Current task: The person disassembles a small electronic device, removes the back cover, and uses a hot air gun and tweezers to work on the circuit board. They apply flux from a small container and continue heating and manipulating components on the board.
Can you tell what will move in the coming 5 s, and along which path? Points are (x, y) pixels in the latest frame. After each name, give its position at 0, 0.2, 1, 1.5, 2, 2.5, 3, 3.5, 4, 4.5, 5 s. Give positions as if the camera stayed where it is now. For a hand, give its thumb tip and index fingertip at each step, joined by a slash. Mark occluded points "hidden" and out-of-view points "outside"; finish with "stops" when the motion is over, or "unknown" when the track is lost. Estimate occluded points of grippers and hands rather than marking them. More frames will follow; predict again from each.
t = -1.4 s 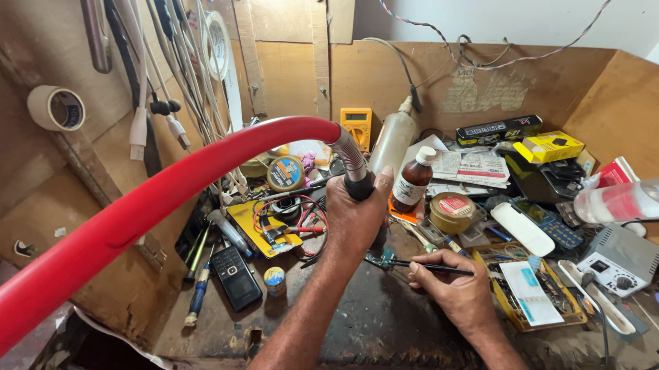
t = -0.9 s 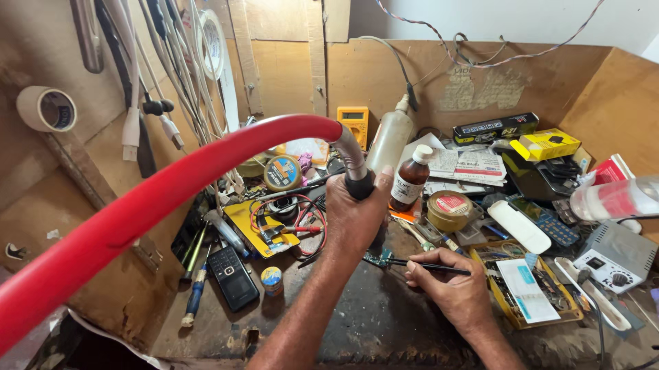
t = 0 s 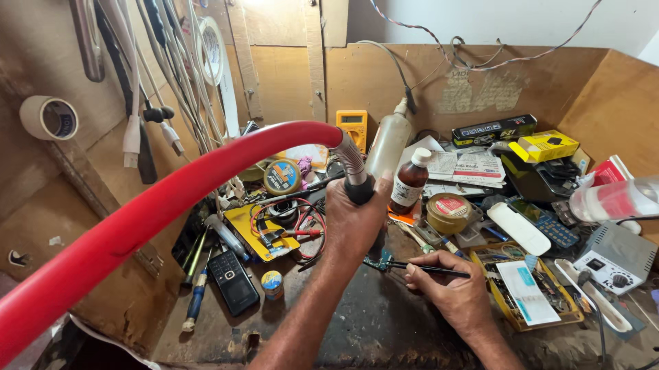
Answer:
hot air gun with red hose: (358, 192) (345, 187) (357, 193) (356, 190) (361, 189) (359, 188) stops
left hand: (389, 175)/(386, 204) (376, 171)/(373, 199) (388, 177)/(385, 205) (387, 174)/(385, 202) (393, 173)/(388, 203) (391, 173)/(385, 203) (390, 173)/(386, 203) (392, 173)/(388, 201) (392, 173)/(388, 201) (394, 173)/(390, 202) (389, 170)/(386, 200)

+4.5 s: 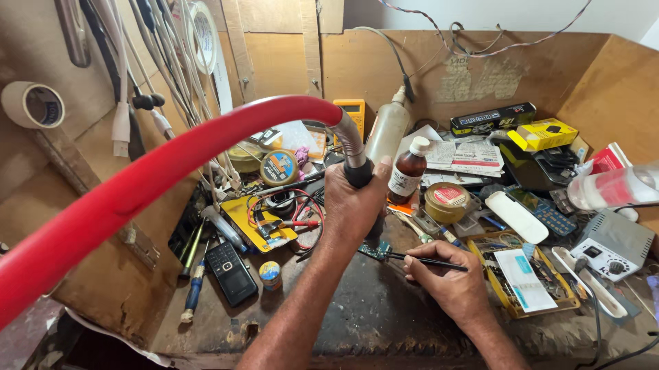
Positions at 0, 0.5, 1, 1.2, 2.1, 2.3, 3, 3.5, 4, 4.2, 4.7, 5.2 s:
black tweezers: (427, 261) (427, 262) (424, 260) (435, 250) (431, 250) (429, 247) (429, 255) stops
left hand: (390, 161)/(387, 191) (386, 158)/(383, 188) (385, 159)/(382, 187) (384, 157)/(379, 182) (391, 159)/(389, 187) (378, 149)/(381, 171) (383, 156)/(382, 182) (386, 158)/(385, 185) (387, 157)/(386, 183) (382, 159)/(380, 185) (391, 160)/(389, 188) (389, 158)/(388, 186)
right hand: (409, 261)/(408, 256) (408, 263)/(408, 259) (407, 260)/(406, 257) (419, 248)/(416, 246) (417, 248)/(414, 246) (418, 248)/(415, 241) (413, 254)/(413, 251) stops

